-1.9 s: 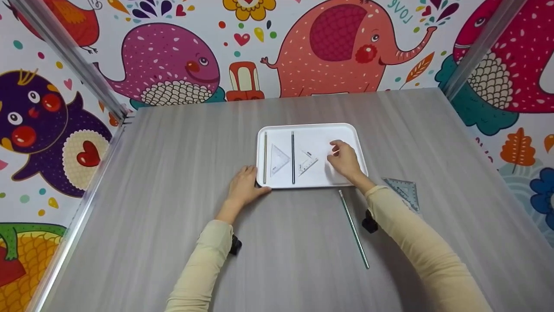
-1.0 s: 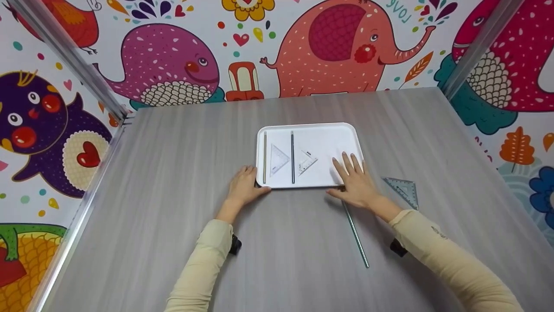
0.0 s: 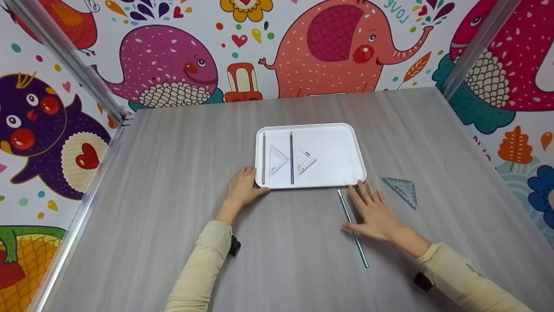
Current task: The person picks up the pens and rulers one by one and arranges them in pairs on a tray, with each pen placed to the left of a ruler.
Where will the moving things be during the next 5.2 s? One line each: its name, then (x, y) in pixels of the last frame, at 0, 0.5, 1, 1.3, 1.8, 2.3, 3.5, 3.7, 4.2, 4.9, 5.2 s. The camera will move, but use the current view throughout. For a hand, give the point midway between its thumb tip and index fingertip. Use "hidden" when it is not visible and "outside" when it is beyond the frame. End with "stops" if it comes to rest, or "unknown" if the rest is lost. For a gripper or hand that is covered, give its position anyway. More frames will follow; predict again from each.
green pencil: (353, 231) (353, 231) (353, 231) (353, 231) (356, 227) (358, 231) (341, 226) (339, 225) (336, 222) (334, 206) (333, 201)
right hand: (346, 209) (355, 228) (359, 239) (363, 246) (365, 253) (367, 258) (348, 252) (346, 251) (343, 247) (339, 232) (337, 225)

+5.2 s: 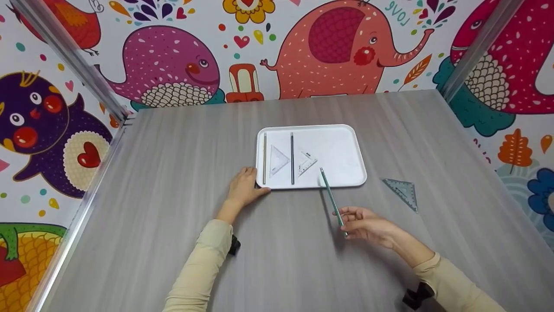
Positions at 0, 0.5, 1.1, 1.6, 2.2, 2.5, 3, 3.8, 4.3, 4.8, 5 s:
green pencil: (333, 201) (331, 189) (327, 181) (326, 173) (324, 170) (323, 168) (322, 164) (324, 160) stops
right hand: (337, 226) (334, 213) (330, 205) (327, 196) (326, 192) (325, 189) (323, 185) (323, 178) (322, 174) stops

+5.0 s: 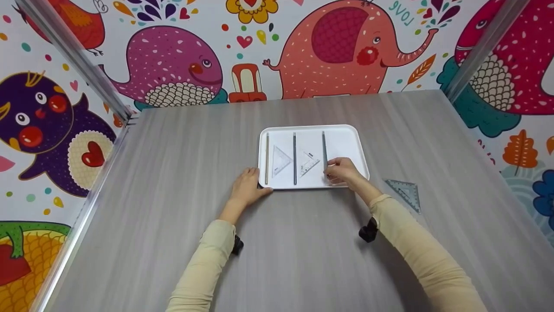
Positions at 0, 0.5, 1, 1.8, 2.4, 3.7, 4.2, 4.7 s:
right hand: (325, 172) (326, 175) (325, 174) (328, 170) (326, 164) (352, 180) (364, 184) (378, 183)

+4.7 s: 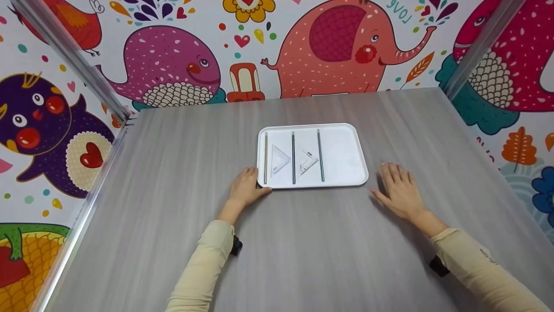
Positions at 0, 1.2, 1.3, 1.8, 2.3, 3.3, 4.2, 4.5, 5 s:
translucent blue triangle ruler: (406, 189) (406, 189) (406, 189) (405, 190) (403, 191) (389, 192) (378, 192) (371, 189) (359, 178)
right hand: (377, 182) (408, 184) (408, 185) (407, 190) (406, 194) (400, 188) (387, 188) (381, 185) (371, 176)

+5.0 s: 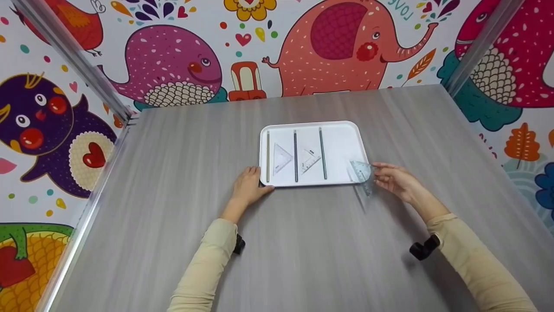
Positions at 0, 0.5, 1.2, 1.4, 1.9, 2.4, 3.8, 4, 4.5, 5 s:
translucent blue triangle ruler: (363, 175) (358, 169) (352, 161) (352, 158) (349, 155) (346, 152) (344, 151) (343, 151) (341, 152) (338, 153)
right hand: (374, 173) (366, 168) (361, 159) (361, 157) (357, 155) (355, 153) (352, 151) (350, 152) stops

